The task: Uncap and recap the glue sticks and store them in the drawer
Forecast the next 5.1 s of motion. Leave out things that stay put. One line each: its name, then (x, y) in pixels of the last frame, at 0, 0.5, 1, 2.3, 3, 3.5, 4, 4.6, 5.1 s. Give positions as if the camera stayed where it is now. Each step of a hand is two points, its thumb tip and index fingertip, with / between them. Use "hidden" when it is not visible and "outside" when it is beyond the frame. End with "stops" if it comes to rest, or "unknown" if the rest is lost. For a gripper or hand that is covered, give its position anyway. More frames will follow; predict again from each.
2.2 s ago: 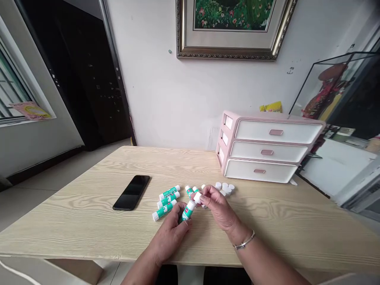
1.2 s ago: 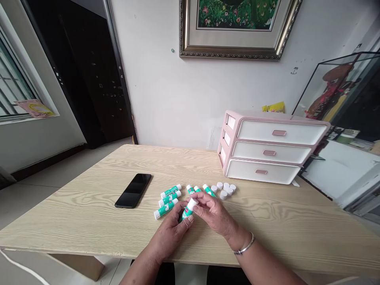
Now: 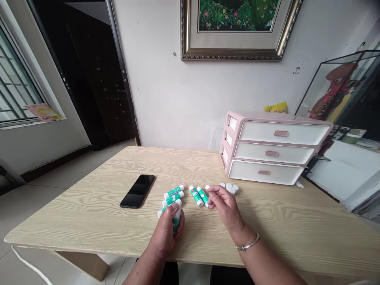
green and white glue stick: (176, 218) (175, 218) (146, 193) (145, 201) stops
green and white glue stick: (212, 194) (212, 194) (212, 194) (212, 194) (207, 197) (203, 195) (205, 195) (202, 200) (200, 203)
green and white glue stick: (196, 196) (196, 196) (196, 196) (196, 196) (193, 192) (190, 191) (187, 191) (185, 196) (185, 196)
green and white glue stick: (204, 197) (204, 197) (204, 197) (204, 197) (202, 194) hidden hidden (192, 197) (192, 197)
white glue stick cap: (178, 203) (178, 203) (149, 186) (149, 190) stops
white glue stick cap: hidden hidden hidden (224, 195) (216, 200) (213, 201) (215, 196) (213, 191) (208, 195)
left hand: (177, 203)/(179, 226) (175, 202)/(178, 226) (147, 197)/(146, 187) (176, 208)/(178, 200) (205, 207)/(205, 201) (207, 201)/(200, 201) (205, 200)/(202, 201) (200, 207)/(201, 205) (198, 208)/(202, 203)
right hand: (209, 192)/(208, 192) (212, 189)/(209, 193) (218, 184)/(216, 188) (223, 196)/(222, 193) (215, 204)/(212, 204) (213, 204)/(209, 203) (216, 195)/(213, 194) (214, 189)/(210, 187) (210, 193)/(204, 188)

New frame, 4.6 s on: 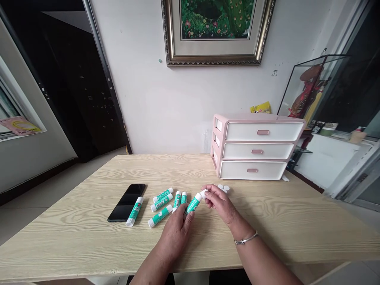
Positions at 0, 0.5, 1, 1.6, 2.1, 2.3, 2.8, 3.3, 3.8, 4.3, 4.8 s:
green and white glue stick: (194, 204) (192, 207) (186, 217) (178, 220) (152, 217) (138, 200) (142, 208) (145, 207) hidden hidden hidden
green and white glue stick: (163, 195) (163, 195) (163, 195) (163, 195) (163, 195) (163, 195) (163, 195) (163, 195) (160, 186) (158, 185) (154, 174)
white glue stick cap: (204, 194) (199, 198) (191, 205) (180, 212) (153, 206) (140, 192) (146, 199) (148, 199) hidden hidden hidden
left hand: (192, 212)/(194, 210) (190, 213)/(194, 207) (187, 206)/(190, 222) (180, 205)/(184, 227) (153, 200)/(161, 216) (141, 201)/(140, 196) (141, 212)/(142, 201) (148, 205)/(149, 201) (158, 189)/(158, 187) (158, 189)/(160, 187) (160, 179)/(164, 177)
right hand: (205, 192)/(201, 190) (201, 197)/(195, 192) (192, 211)/(185, 197) (199, 198)/(195, 197) (199, 197)/(196, 199) (200, 197)/(195, 199) (200, 197)/(196, 203) (202, 193)/(201, 199) (212, 185)/(209, 192) (220, 182)/(218, 181) (208, 190)/(204, 188)

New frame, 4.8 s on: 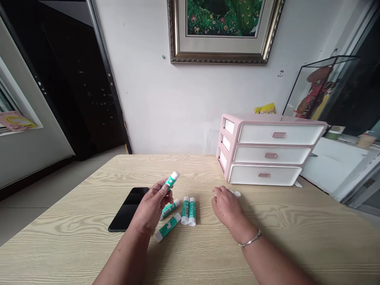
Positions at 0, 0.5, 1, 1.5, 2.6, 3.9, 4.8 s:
green and white glue stick: (169, 184) (192, 196) (201, 201) (198, 207) (178, 211) (168, 200) (160, 210)
white glue stick cap: (213, 195) (207, 190) (210, 192) (205, 199) (177, 200) (164, 187) (162, 203)
left hand: (168, 185)/(171, 182) (192, 200)/(194, 195) (199, 206)/(199, 203) (200, 216)/(202, 205) (177, 196)/(179, 217) (162, 190)/(170, 193) (159, 211)/(159, 205)
right hand: (217, 196)/(213, 193) (209, 189)/(207, 182) (213, 194)/(210, 186) (209, 201)/(203, 191) (206, 198)/(203, 190) (212, 196)/(207, 193) (213, 194)/(208, 194)

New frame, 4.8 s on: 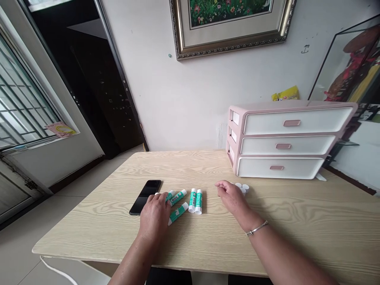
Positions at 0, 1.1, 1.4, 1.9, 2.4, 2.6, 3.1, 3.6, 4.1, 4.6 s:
green and white glue stick: (177, 198) (182, 197) (182, 197) (185, 200) (185, 201) (187, 202) (187, 202) (187, 196) (195, 200) (195, 201)
white glue stick cap: hidden (231, 187) (230, 185) (224, 187) (216, 190) (215, 191) (213, 193) (208, 192) (202, 191) (200, 194)
left hand: (169, 200)/(169, 195) (183, 198)/(182, 200) (184, 197)/(184, 198) (186, 200)/(187, 198) (189, 202)/(186, 197) (190, 205)/(188, 198) (188, 203)/(189, 199) (192, 194)/(192, 192) (196, 204)/(200, 198) (198, 204)/(201, 199)
right hand: (220, 187)/(215, 186) (238, 181)/(233, 177) (231, 186)/(228, 182) (224, 188)/(221, 184) (216, 188)/(214, 184) (215, 190)/(213, 185) (212, 192)/(210, 188) (208, 191)/(207, 187) (204, 190)/(202, 186) (203, 193)/(201, 190)

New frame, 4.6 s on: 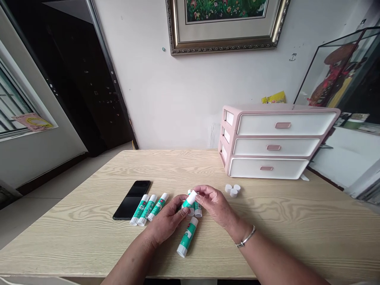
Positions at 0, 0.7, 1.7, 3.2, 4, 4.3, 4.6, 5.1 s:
green and white glue stick: (187, 204) (169, 206) (172, 203) (160, 209) stops
green and white glue stick: (188, 237) (188, 237) (198, 242) (183, 203) (185, 205) (187, 207) (189, 207) (186, 207)
white glue stick cap: (192, 196) (173, 196) (178, 196) (165, 198) stops
white glue stick cap: hidden hidden (228, 188) hidden (208, 186) (197, 196) (195, 199) (191, 202)
left hand: (190, 207)/(193, 201) (172, 192)/(173, 212) (179, 201)/(175, 205) (185, 204)/(187, 194) (188, 212)/(191, 210) (191, 215)/(195, 211) (190, 217)/(197, 211) (190, 205)/(191, 217)
right hand: (195, 195)/(193, 192) (191, 229)/(188, 219) (208, 245)/(196, 241) (217, 184)/(215, 180) (210, 187)/(208, 181) (200, 199)/(196, 191) (199, 203)/(195, 194) (194, 211)/(189, 198)

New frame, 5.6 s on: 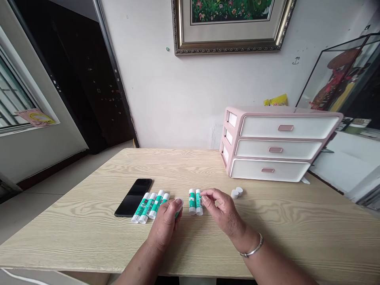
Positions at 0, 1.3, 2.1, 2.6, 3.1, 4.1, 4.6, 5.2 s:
green and white glue stick: (176, 211) (174, 202) (178, 197) stops
green and white glue stick: (192, 201) (192, 201) (199, 198) (198, 197) (193, 191) (187, 188) (188, 186) (207, 195)
green and white glue stick: (199, 202) (201, 202) (205, 198) (211, 200) (215, 196) stops
white glue stick cap: (179, 203) (175, 195) stops
white glue stick cap: (235, 194) (235, 194) (235, 194) (235, 194) (234, 193) (233, 193) (233, 193) (221, 191)
left hand: (180, 198)/(180, 222) (177, 207)/(177, 197) (198, 202)/(190, 206) (194, 201)/(188, 205) (193, 195)/(190, 193) (189, 194)/(191, 183) (187, 192)/(192, 184) (199, 200)/(203, 194)
right hand: (204, 198)/(200, 196) (196, 212)/(191, 208) (206, 204)/(197, 208) (211, 194)/(205, 195) (232, 193)/(230, 189) (231, 194)/(234, 190) (231, 195)/(230, 183) (216, 180)/(216, 184)

